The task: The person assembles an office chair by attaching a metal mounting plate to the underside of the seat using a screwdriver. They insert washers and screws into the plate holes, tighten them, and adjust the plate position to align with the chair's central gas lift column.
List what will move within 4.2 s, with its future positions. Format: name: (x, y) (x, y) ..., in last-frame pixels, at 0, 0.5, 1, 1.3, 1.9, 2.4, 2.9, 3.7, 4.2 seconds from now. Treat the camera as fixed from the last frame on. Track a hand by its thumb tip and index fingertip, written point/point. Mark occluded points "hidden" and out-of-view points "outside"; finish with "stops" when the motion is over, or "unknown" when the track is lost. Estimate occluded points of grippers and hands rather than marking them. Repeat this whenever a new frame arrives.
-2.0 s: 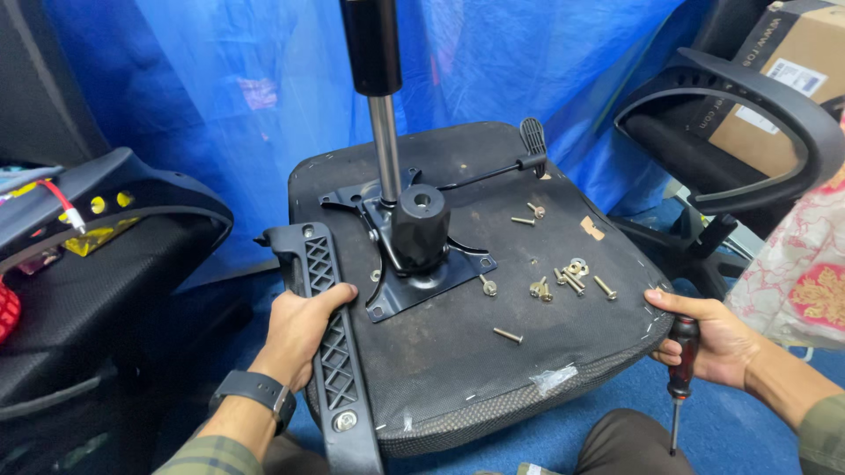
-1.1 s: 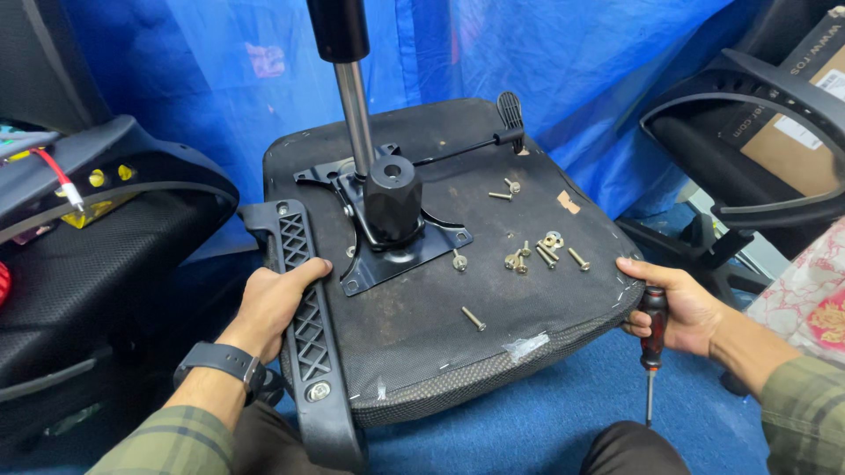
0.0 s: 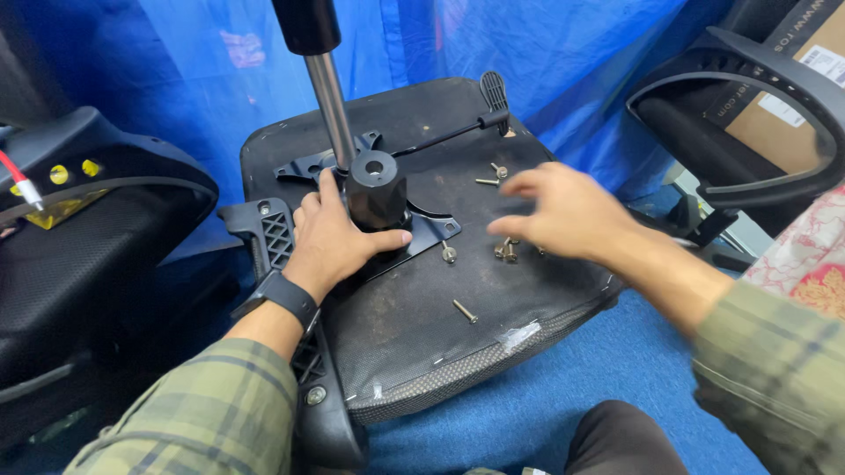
red and black screwdriver: (641, 266) (608, 213) (613, 226) (617, 220) hidden hidden hidden (564, 244) (590, 191)
metal mounting plate with gas lift column: (359, 195) (355, 194) (362, 189) (371, 174) (376, 173) (371, 179) (388, 183) (401, 184) (400, 186)
left hand: (404, 242)/(321, 170) (403, 231)/(322, 162) (404, 217)/(328, 151) (414, 199)/(340, 134) (421, 202)/(335, 147) (423, 192)/(354, 140) (442, 196)/(378, 145) (447, 212)/(390, 150) (304, 222)/(286, 194)
right hand: (498, 233)/(512, 194) (464, 288)/(448, 197) (459, 294)/(450, 187) (461, 288)/(449, 184) (466, 271)/(458, 180) (476, 277)/(461, 179) (466, 269)/(460, 183) (463, 243)/(463, 191) (520, 106)/(529, 117)

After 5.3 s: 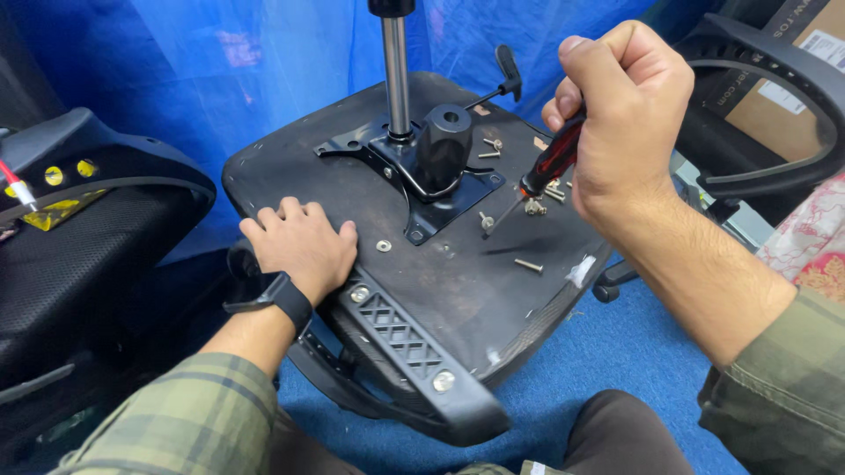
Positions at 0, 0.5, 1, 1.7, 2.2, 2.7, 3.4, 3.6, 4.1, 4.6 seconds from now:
red and black screwdriver: (548, 165) (533, 168) (528, 166) (514, 138) (514, 154) (483, 168) (478, 103) (475, 103) (498, 131) (502, 120)
black chair seat with armrest: (422, 231) (428, 220) (434, 211) (441, 207) (441, 209) (432, 209) (434, 208) (433, 209) (430, 210) (425, 208)
metal mounting plate with gas lift column: (412, 161) (412, 161) (412, 161) (412, 161) (412, 161) (412, 161) (430, 158) (427, 157) (425, 158) (420, 154)
left hand: (348, 225)/(307, 218) (406, 234)/(367, 252) (403, 235)/(382, 246) (333, 247)/(267, 240) (383, 282)/(319, 293) (410, 312)/(378, 341) (327, 223)/(322, 266) (327, 223)/(318, 264) (326, 219)/(344, 252) (327, 222)/(353, 251)
right hand: (572, 38)/(591, 76) (559, 33)/(576, 76) (557, 25)/(572, 73) (468, 109)/(501, 138) (469, 152)/(507, 176) (450, 191)/(467, 174) (454, 87)/(460, 63) (453, 88)/(456, 62) (455, 113)/(467, 109) (453, 105)/(459, 102)

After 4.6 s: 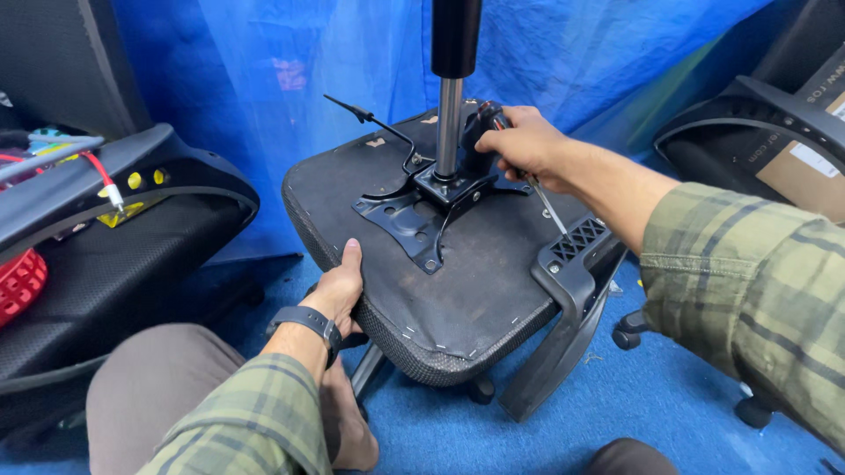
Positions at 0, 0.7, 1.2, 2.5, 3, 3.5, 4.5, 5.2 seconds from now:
red and black screwdriver: (522, 161) (549, 191) (555, 208) (522, 207) (521, 201) (522, 201) (498, 204) (535, 266)
black chair seat with armrest: (446, 235) (474, 267) (482, 271) (472, 283) (455, 255) stops
metal mounting plate with gas lift column: (446, 186) (474, 218) (473, 228) (451, 235) (451, 229) (450, 227) (449, 227) (447, 220)
left hand: (355, 241)/(375, 270) (370, 278)/(400, 315) (360, 284)/(371, 322) (358, 312)/(311, 321) (433, 261)/(410, 231) (433, 262)/(408, 235) (445, 271)/(412, 232) (447, 271)/(407, 240)
right hand: (478, 145)/(484, 143) (504, 170)/(525, 157) (510, 182)/(531, 162) (479, 185)/(491, 166) (478, 179)/(488, 163) (477, 178)/(488, 166) (488, 169)/(490, 183) (471, 285)/(472, 282)

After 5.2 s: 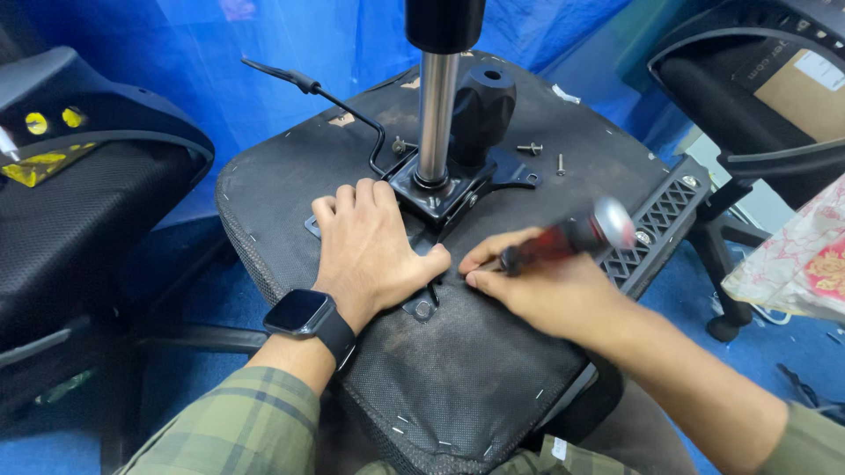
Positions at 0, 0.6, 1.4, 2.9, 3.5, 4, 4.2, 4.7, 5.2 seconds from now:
red and black screwdriver: (548, 245) (552, 198) (530, 216) (552, 211) (485, 246) (540, 229) (538, 210) (488, 235) (539, 209)
left hand: (435, 250)/(384, 213) (437, 242)/(387, 204) (437, 239)/(390, 193) stops
right hand: (469, 274)/(469, 267) (485, 273)/(481, 278) (461, 280)/(460, 279) (492, 251)/(501, 236) (453, 291)/(458, 281) (487, 268)/(482, 256) (487, 246)/(485, 242) (450, 283)/(455, 275) (485, 240)/(486, 243)

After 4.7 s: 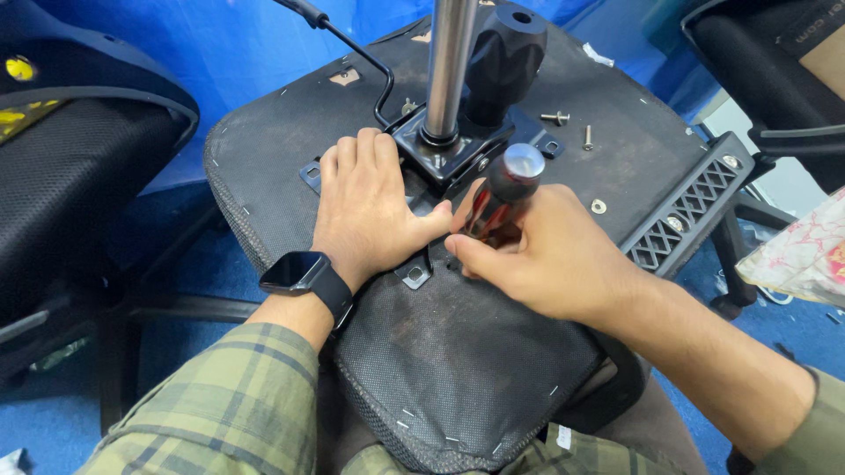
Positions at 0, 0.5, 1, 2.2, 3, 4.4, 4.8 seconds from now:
red and black screwdriver: (498, 201) (556, 172) (550, 188) (552, 170) (475, 217) (530, 164) (518, 185)
right hand: (455, 251)/(460, 243) (495, 205)/(495, 210) (491, 239)/(497, 212) (492, 222)/(500, 205) (449, 257)/(460, 234) (483, 219)/(493, 196) (469, 237)/(481, 215)

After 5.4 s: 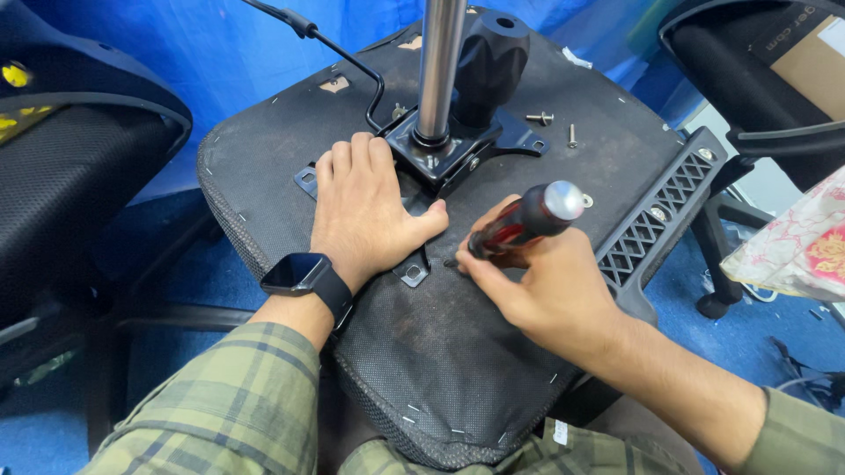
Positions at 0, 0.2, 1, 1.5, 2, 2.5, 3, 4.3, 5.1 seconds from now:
red and black screwdriver: (512, 227) (530, 213) (496, 258) (506, 200) (525, 195) (584, 177) (457, 238) (472, 231) (562, 199)
right hand: (466, 262)/(473, 249) (482, 250)/(484, 237) (459, 275)/(467, 257) (458, 246)/(472, 235) (473, 244)/(486, 230) (505, 221)/(523, 210) (447, 271)/(450, 249) (448, 269)/(458, 253) (489, 238)/(506, 222)

